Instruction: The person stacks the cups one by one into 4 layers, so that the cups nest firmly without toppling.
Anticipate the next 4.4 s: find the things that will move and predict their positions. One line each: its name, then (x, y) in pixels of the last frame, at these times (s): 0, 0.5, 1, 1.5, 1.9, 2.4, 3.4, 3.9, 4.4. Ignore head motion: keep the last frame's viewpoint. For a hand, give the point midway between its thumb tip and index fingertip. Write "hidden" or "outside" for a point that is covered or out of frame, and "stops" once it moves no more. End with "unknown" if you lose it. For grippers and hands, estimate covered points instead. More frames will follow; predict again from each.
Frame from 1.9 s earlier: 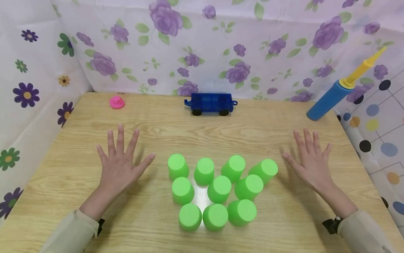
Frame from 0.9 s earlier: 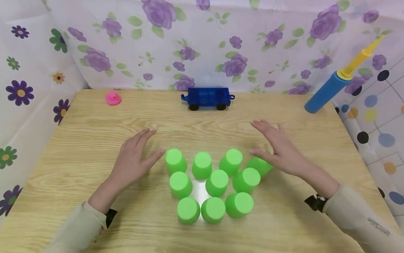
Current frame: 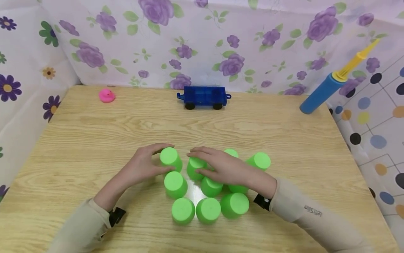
green plastic cup: (170, 160) (168, 136) (174, 129) stops
green plastic cup: (196, 167) (195, 168) (196, 168) (196, 169) (197, 168) (196, 152) (193, 127) (192, 127) (193, 131)
green plastic cup: (175, 184) (175, 184) (175, 184) (175, 184) (175, 184) (175, 184) (176, 186) (175, 185) (174, 169)
left hand: (173, 156) (169, 132) (176, 124) (175, 124) (163, 136) (173, 177) (174, 184) (174, 184) (172, 165)
right hand: (190, 162) (190, 163) (190, 163) (190, 164) (191, 163) (196, 148) (190, 124) (189, 123) (203, 116)

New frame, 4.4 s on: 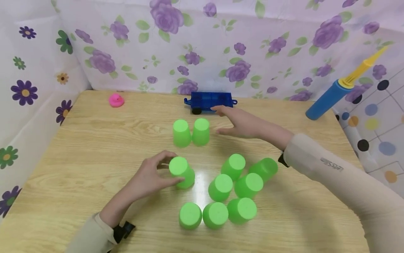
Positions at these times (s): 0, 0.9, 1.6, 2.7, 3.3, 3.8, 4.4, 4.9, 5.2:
green plastic cup: (182, 172) (215, 136) (225, 126) (221, 132) stops
green plastic cup: (264, 170) (264, 170) (270, 170) (268, 169) (268, 154) (267, 136) (248, 133) (240, 134) (241, 135)
left hand: (180, 168) (215, 133) (227, 124) (222, 127) (218, 124) (188, 174) (188, 214) (192, 210) (192, 211)
right hand: (211, 121) (258, 154) (260, 165) (259, 167) (263, 149) (263, 131) (242, 127) (234, 129) (235, 129)

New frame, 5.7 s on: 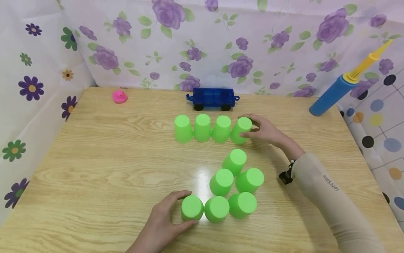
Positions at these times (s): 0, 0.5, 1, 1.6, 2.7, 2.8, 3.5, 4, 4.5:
green plastic cup: (193, 208) (190, 206) (159, 179) (163, 138) (189, 108) (191, 109) stops
left hand: (192, 205) (189, 203) (157, 176) (158, 132) (186, 101) (188, 101) (191, 105) (175, 109) (203, 160)
right hand: (236, 126) (237, 127) (253, 126) (253, 151) (233, 158) (233, 158) (231, 158) (229, 156) (230, 153)

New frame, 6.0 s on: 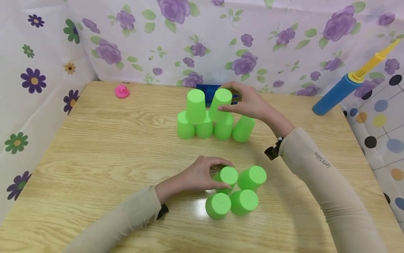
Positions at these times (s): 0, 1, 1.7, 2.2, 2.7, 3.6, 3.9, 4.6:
green plastic cup: (226, 179) (226, 179) (227, 179) (230, 174) (237, 136) (245, 105) (243, 107) (242, 108)
left hand: (228, 177) (227, 177) (228, 178) (230, 172) (236, 134) (247, 102) stops
right hand: (216, 100) (215, 100) (242, 119) (252, 161) (253, 177) (249, 177) stops

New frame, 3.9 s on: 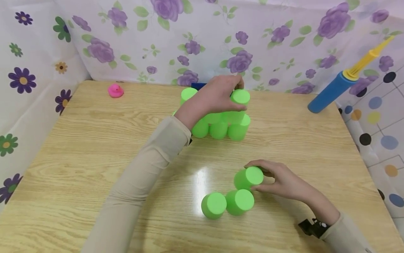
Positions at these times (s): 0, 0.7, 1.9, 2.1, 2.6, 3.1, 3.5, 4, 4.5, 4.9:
green plastic cup: (249, 178) (249, 178) (255, 161) (259, 146) (248, 93) (231, 78) (227, 80) (225, 80) (228, 77) (228, 77)
green plastic cup: (214, 205) (214, 205) (214, 205) (214, 205) (213, 205) (212, 205) (213, 205) (213, 205) (209, 196) (198, 154)
left hand: (240, 101) (239, 102) (208, 175) (212, 190) (215, 203) (215, 204) (215, 206) (214, 206) (210, 192) (194, 149)
right hand: (245, 176) (245, 177) (253, 157) (256, 143) (249, 81) (231, 67) (227, 68) (226, 68) (243, 76) (251, 95)

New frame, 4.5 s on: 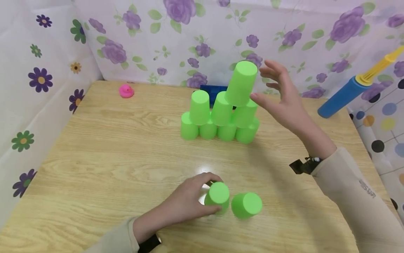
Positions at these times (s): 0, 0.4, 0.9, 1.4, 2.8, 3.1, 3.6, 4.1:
green plastic cup: (217, 197) (208, 156) (196, 91) (208, 72) (214, 82) stops
green plastic cup: (247, 205) (247, 205) (247, 205) (247, 205) (248, 198) (260, 169) (264, 87) (253, 32)
left hand: (219, 194) (204, 151) (190, 87) (205, 64) (213, 74) (212, 75) (213, 76) (210, 78)
right hand: (255, 79) (263, 98) (251, 157) (248, 193) (243, 195) (255, 169) (261, 83) (245, 29)

